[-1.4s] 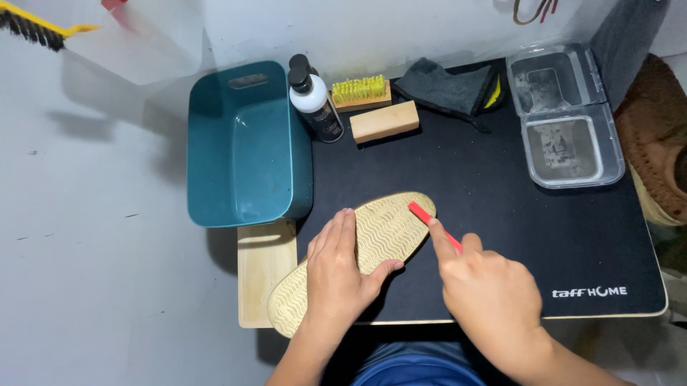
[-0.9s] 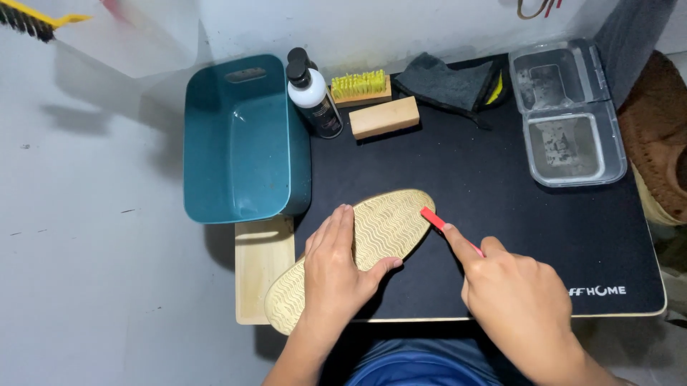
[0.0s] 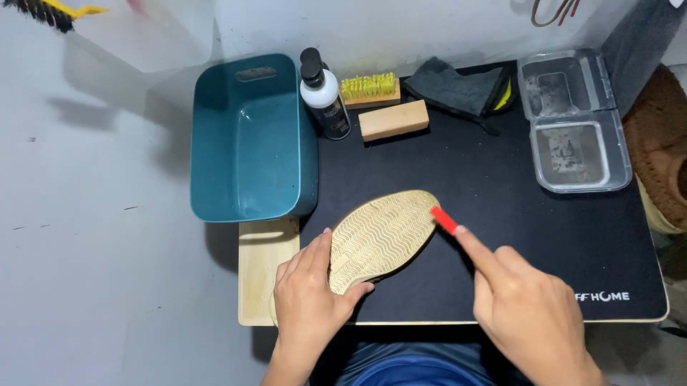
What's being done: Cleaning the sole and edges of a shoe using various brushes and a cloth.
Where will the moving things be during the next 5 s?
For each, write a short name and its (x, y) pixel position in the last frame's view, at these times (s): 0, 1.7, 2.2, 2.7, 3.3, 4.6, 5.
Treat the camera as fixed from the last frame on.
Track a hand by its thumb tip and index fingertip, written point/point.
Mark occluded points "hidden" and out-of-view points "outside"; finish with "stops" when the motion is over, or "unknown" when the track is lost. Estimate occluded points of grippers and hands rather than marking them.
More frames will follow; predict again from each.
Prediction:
brown woven shoe with tan sole: (360, 251) (331, 260) (327, 265) (328, 265) (322, 271) (327, 264) (330, 268)
small red brush: (462, 234) (537, 226) stops
gray and yellow cloth: (458, 89) (458, 89) (429, 81) (438, 136) (378, 249) (289, 304) (394, 209)
left hand: (371, 286)/(326, 231) (313, 331)/(270, 267) (315, 323)/(265, 273) (315, 320)/(258, 270) (318, 322)/(257, 274) (286, 318)/(232, 288) (327, 324)/(235, 286)

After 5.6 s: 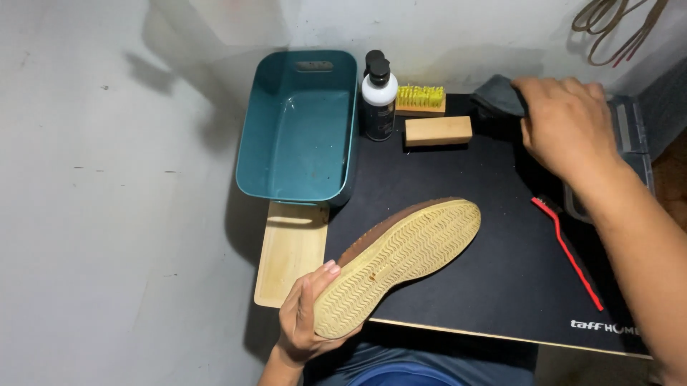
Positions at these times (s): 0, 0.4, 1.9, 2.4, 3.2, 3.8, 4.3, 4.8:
brown woven shoe with tan sole: (394, 257) (405, 257) (395, 253) (394, 251) (399, 254) (421, 250) (409, 251) (430, 235)
gray and yellow cloth: (507, 99) (522, 90) (517, 104) stops
wooden brush with blue bristles: (438, 131) (438, 131) (641, 135) (611, 168) (633, 168) (656, 166) (630, 173) (406, 328)
left hand: (365, 318)/(305, 282) (355, 326)/(345, 303) (372, 321)/(325, 242) (372, 317)/(327, 242) (371, 319)/(328, 248) (406, 321)/(350, 260) (400, 316)/(353, 279) (387, 307)/(378, 265)
right hand: (531, 121)/(521, 88) (487, 126)/(481, 96) (637, 135)/(660, 116) (606, 173)/(637, 158) (628, 179)/(656, 145) (655, 171)/(657, 157) (644, 171)/(625, 172) (370, 381)/(382, 337)

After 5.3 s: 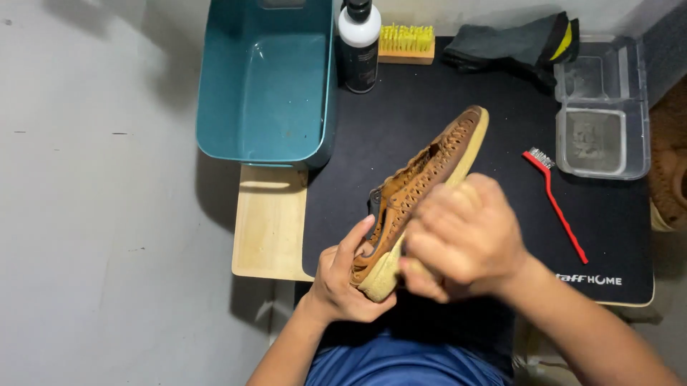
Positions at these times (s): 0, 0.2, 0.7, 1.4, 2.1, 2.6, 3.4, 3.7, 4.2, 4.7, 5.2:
brown woven shoe with tan sole: (413, 195) (416, 192) (444, 175) (429, 177) (427, 178) (434, 170) (426, 174) (430, 175) (432, 182) (431, 167) (444, 175)
wooden brush with blue bristles: (445, 220) (424, 248) (401, 257) (499, 168) (509, 153) (455, 223) (497, 177) (512, 168) (530, 151) (480, 196) (414, 258)
left hand: (395, 282)/(366, 219) (394, 275)/(359, 208) (387, 242)/(366, 196) (415, 257)/(382, 185) (422, 269)/(386, 229) (403, 267)/(384, 248) (407, 261)/(393, 242) (412, 266)/(393, 242) (413, 266)/(394, 242) (416, 269)/(390, 247) (390, 232)/(388, 245)
right hand: (400, 263)/(425, 243) (383, 278)/(408, 252) (362, 314)/(380, 282) (456, 171)/(480, 156) (462, 152)/(498, 147) (418, 244)/(441, 228) (446, 195)/(469, 181) (459, 185)/(487, 175) (484, 150)/(515, 149) (432, 211)/(460, 206) (377, 317)/(396, 297)

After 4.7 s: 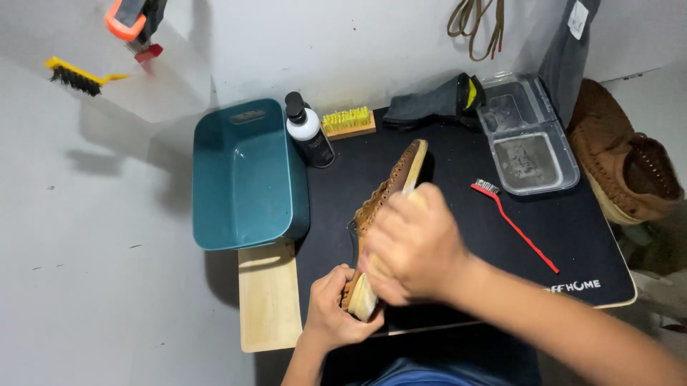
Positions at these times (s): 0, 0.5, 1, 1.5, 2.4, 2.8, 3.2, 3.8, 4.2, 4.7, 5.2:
brown woven shoe with tan sole: (374, 214) (387, 219) (375, 225) (384, 230) (385, 226) (384, 225) (385, 225) (377, 230) (377, 231) (385, 222) (387, 222)
wooden brush with blue bristles: (395, 234) (363, 295) (386, 263) (367, 319) (376, 300) (374, 303) (383, 287) (411, 214) (413, 206) (394, 272) (387, 298)
left hand: (383, 305)/(355, 290) (354, 277)/(355, 289) (374, 325)/(351, 296) (363, 311)/(354, 295) (364, 305)/(357, 295) (363, 300)/(357, 296) (368, 307)/(359, 296) stops
right hand: (360, 254)/(384, 245) (338, 353)/(355, 332) (350, 279)/(380, 270) (344, 380)/(362, 358) (346, 345)/(366, 330) (348, 352)/(362, 332) (364, 345)/(379, 323) (377, 240)/(398, 223) (378, 227)/(402, 214) (365, 309)/(393, 295) (376, 360)/(388, 339)

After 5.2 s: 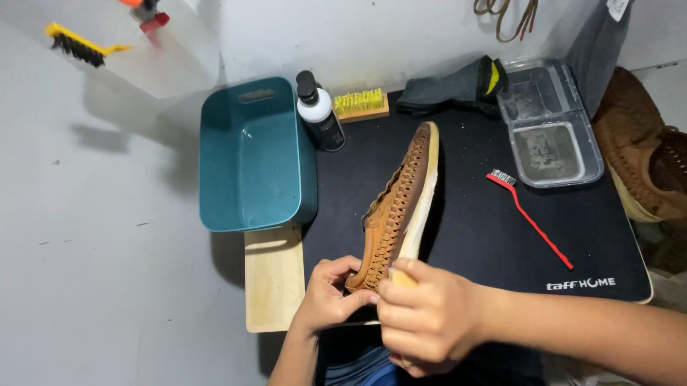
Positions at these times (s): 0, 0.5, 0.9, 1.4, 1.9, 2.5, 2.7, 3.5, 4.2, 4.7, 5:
wooden brush with blue bristles: (401, 289) (403, 289) (401, 296) (413, 245) (432, 205) (401, 291) (428, 201) (409, 237) (393, 307) (419, 255) (407, 277)
right hand: (389, 352)/(401, 330) (406, 344)/(418, 331) (400, 353)/(404, 338) (391, 296)/(411, 280) (393, 228)/(417, 212) (382, 349)/(395, 327) (389, 227)/(416, 211) (370, 252)/(404, 251) (383, 364)/(398, 347) (406, 313)/(416, 284) (388, 311)/(406, 305)

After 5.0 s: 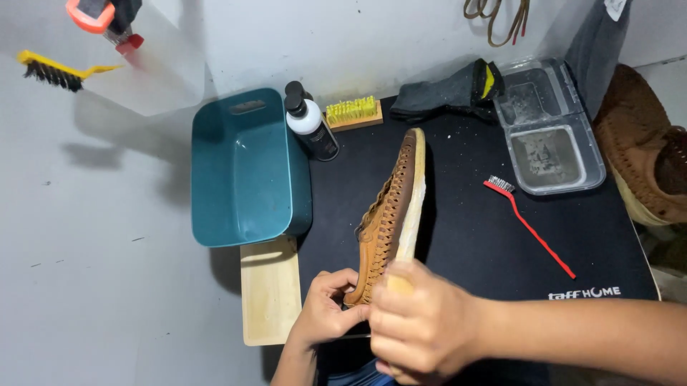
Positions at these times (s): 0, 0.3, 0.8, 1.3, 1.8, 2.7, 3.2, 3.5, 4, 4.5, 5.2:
wooden brush with blue bristles: (398, 298) (398, 247) (396, 280) (385, 314) (392, 295) (405, 249) (419, 212) (400, 278) (419, 212) (417, 221) (407, 260)
right hand: (378, 335)/(398, 327) (362, 288)/(388, 263) (367, 341)/(383, 314) (377, 379)/(390, 355) (394, 361)/(401, 337) (382, 297)/(400, 286) (384, 248)/(410, 228) (393, 341)/(410, 322) (390, 253)/(409, 231) (383, 258)/(406, 237) (401, 306)/(412, 283)

